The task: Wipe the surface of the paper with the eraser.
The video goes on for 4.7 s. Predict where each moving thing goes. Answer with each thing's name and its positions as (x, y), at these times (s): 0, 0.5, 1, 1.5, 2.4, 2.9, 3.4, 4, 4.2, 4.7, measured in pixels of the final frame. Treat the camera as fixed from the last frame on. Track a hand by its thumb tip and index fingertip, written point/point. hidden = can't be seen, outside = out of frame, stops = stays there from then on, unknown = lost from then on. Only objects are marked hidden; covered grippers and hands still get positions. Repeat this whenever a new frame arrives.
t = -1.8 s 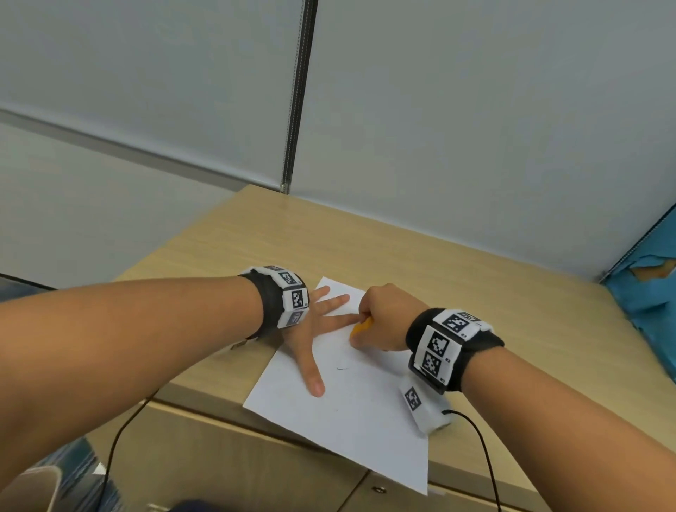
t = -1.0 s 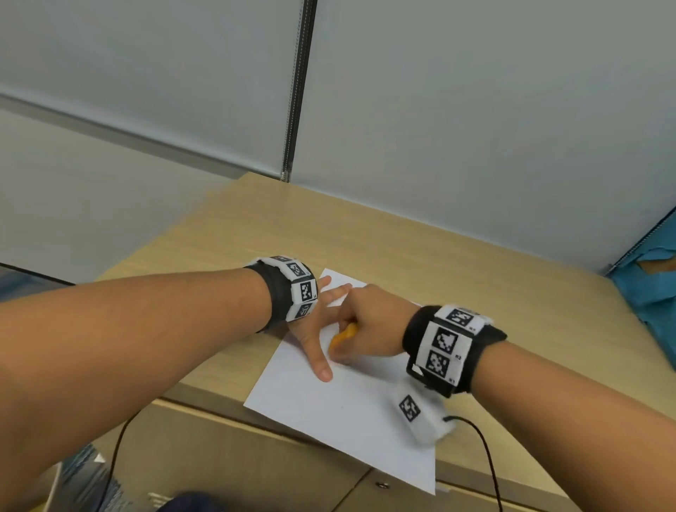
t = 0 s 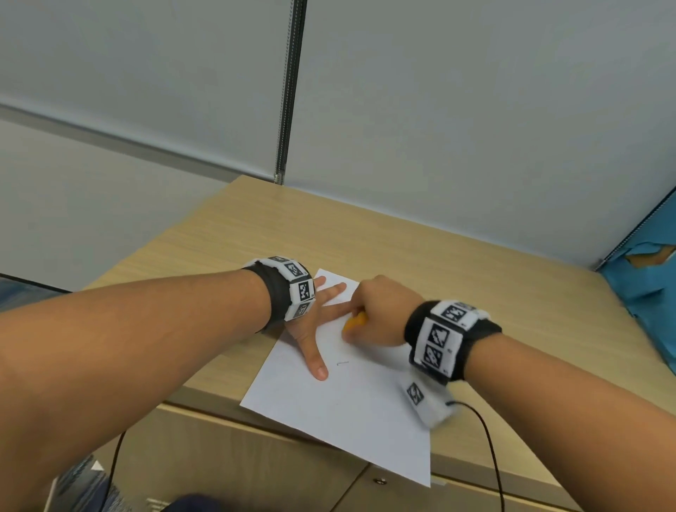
orange eraser: (355, 322) (343, 348) (367, 315) (366, 337) (366, 349) (373, 349) (376, 334) (355, 337) (395, 316) (403, 320)
left hand: (318, 375)/(354, 301) (318, 376)/(352, 305) (318, 376)/(355, 301) (319, 374)/(353, 299) (343, 389)/(377, 323) (340, 385)/(382, 316) (340, 386)/(379, 316) (347, 392)/(367, 325) (341, 384)/(380, 302) (342, 388)/(383, 307)
right hand: (346, 332)/(367, 329) (334, 359)/(353, 355) (359, 323)/(379, 321) (356, 346)/(381, 344) (361, 360)/(377, 358) (367, 356)/(389, 355) (373, 340)/(389, 341) (347, 348)/(360, 346) (388, 327)/(404, 327) (389, 333)/(407, 332)

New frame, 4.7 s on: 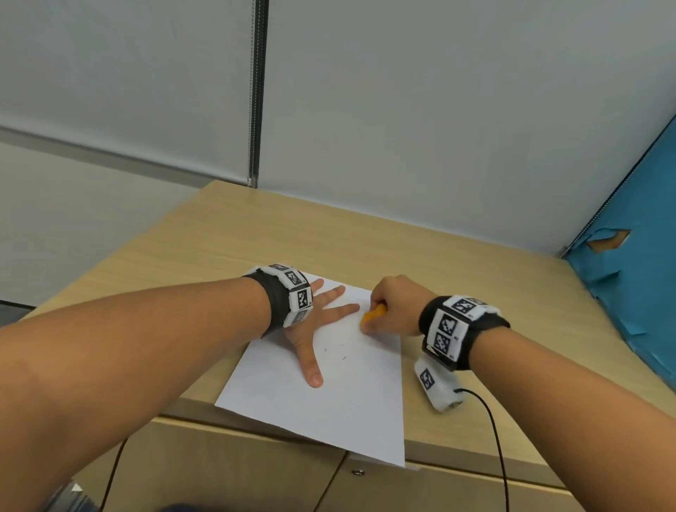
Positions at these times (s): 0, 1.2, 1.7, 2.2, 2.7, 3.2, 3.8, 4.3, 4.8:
orange eraser: (374, 314) (350, 359) (388, 323) (391, 325) (377, 338) (373, 352) (365, 366) (373, 324) (393, 329)
left hand: (316, 383)/(356, 302) (315, 381)/(356, 305) (315, 382)/(357, 304) (343, 386)/(383, 313) (342, 388)/(380, 320) (337, 393)/(384, 320) (337, 391)/(383, 319) (340, 390)/(381, 316) (342, 393)/(377, 309)
right hand: (361, 326)/(378, 325) (337, 374)/(357, 368) (379, 330)/(396, 335) (384, 334)/(393, 334) (372, 346)/(388, 347) (366, 359)/(386, 359) (356, 381)/(377, 379) (366, 334)/(380, 335) (382, 338)/(398, 340)

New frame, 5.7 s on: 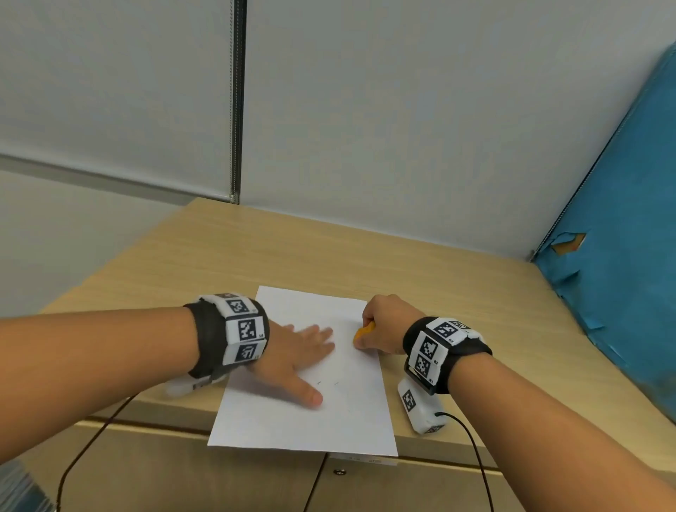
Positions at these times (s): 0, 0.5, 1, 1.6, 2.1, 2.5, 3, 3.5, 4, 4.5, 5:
white sheet of paper: (305, 366) (305, 366) (305, 366) (305, 366) (318, 360) stops
orange eraser: (364, 331) (363, 331) (361, 332) (362, 331) (359, 329) (342, 329) (327, 355) (338, 331) (318, 348) (329, 355) (342, 337)
left hand: (320, 398)/(332, 340) (328, 383)/(333, 329) (304, 353)/(295, 301) (278, 402)/(326, 335) (324, 392)/(319, 322) (298, 386)/(336, 312) (298, 392)/(340, 325) (299, 392)/(341, 322) (297, 397)/(335, 326) (299, 392)/(341, 323) (300, 393)/(343, 319)
right hand: (359, 342)/(372, 337) (359, 342)/(372, 337) (358, 341)/(374, 332) (355, 340)/(372, 331) (349, 336)/(361, 336) (334, 336)/(346, 334) (321, 362)/(337, 360) (331, 337)/(350, 334) (309, 356)/(326, 352) (320, 366)/(337, 360) (332, 349)/(352, 346)

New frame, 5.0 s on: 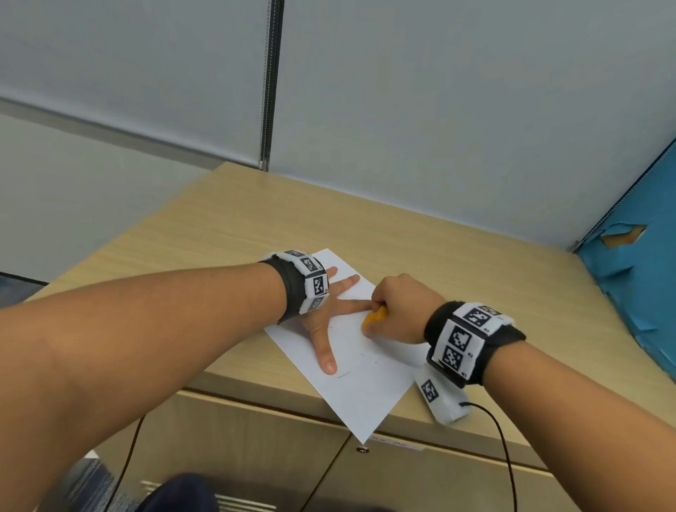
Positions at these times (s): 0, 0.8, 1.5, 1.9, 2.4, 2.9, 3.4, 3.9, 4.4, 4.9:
orange eraser: (375, 317) (399, 322) (382, 348) (378, 353) (383, 330) (387, 327) (373, 331) (344, 349) (384, 322) (381, 340)
left hand: (329, 369)/(376, 298) (336, 371)/(384, 304) (346, 385)/(389, 318) (345, 386)/(390, 317) (346, 384)/(386, 314) (325, 382)/(386, 311) (324, 384)/(375, 312) (320, 385)/(370, 303) (324, 386)/(381, 312) (321, 382)/(379, 306)
right hand: (364, 328)/(385, 326) (389, 332)/(399, 327) (371, 359)/(383, 350) (366, 365)/(383, 359) (374, 337)/(393, 334) (378, 334)/(400, 332) (362, 338)/(384, 336) (336, 353)/(351, 336) (372, 330)/(398, 328) (367, 351)/(387, 349)

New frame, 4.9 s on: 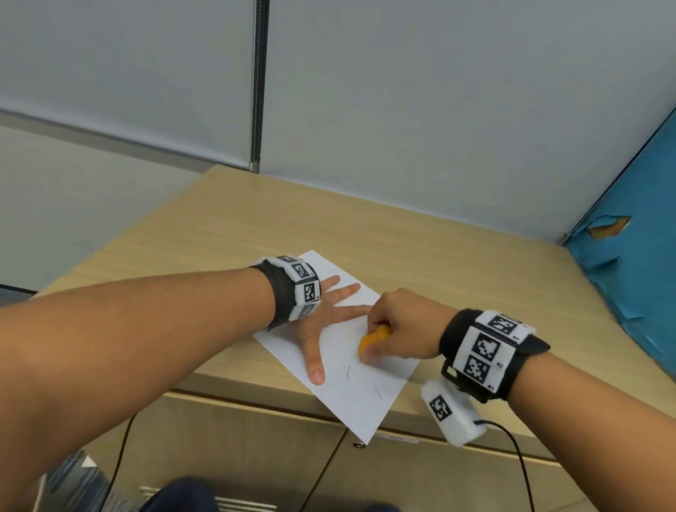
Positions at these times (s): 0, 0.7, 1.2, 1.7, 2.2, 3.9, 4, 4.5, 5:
white sheet of paper: (335, 338) (335, 338) (335, 338) (335, 338) (333, 331) (291, 323) stops
orange eraser: (374, 337) (398, 327) (396, 327) (396, 327) (389, 337) (358, 289) (360, 281) (366, 292) (362, 292)
left hand: (316, 380)/(372, 304) (316, 407)/(349, 332) (345, 449)/(366, 352) (339, 456)/(347, 349) (335, 344)/(322, 295) (313, 345)/(344, 276) (317, 344)/(350, 277) (316, 345)/(348, 276) (281, 285)/(298, 259)
right hand: (360, 348)/(380, 345) (394, 336)/(412, 333) (393, 337)/(411, 333) (391, 337)/(409, 331) (385, 343)/(407, 345) (352, 301)/(365, 297) (354, 290)/(371, 290) (361, 296)/(371, 301) (357, 299)/(373, 293)

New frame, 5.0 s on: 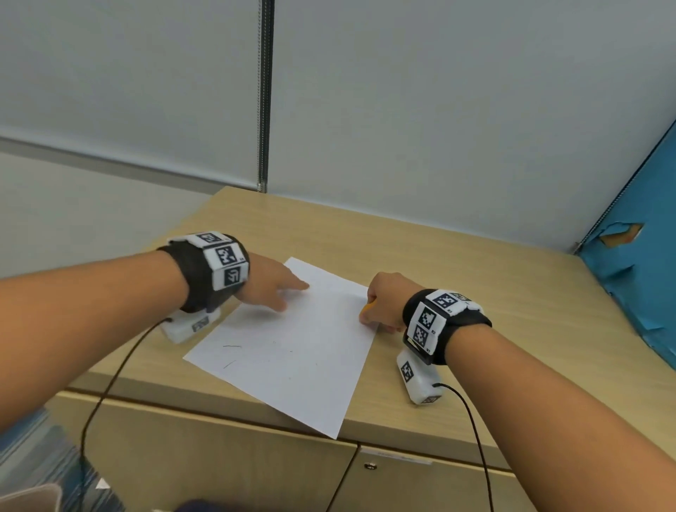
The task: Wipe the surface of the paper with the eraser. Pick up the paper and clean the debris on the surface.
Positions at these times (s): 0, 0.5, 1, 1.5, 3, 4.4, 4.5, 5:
white sheet of paper: (294, 339) (294, 339) (294, 339) (294, 339) (287, 363) outside outside outside
orange eraser: (368, 308) (368, 308) (364, 310) (350, 303) (412, 347) hidden hidden hidden
left hand: (287, 303)/(304, 277) (322, 395)/(341, 331) (276, 429)/(264, 337) (315, 427)/(310, 338) (213, 367)/(201, 321) outside outside outside
right hand: (363, 315)/(379, 309) (362, 315)/(376, 311) (360, 317)/(375, 309) (345, 312)/(355, 306) (407, 360)/(385, 349) outside/(113, 488) outside/(79, 502) outside

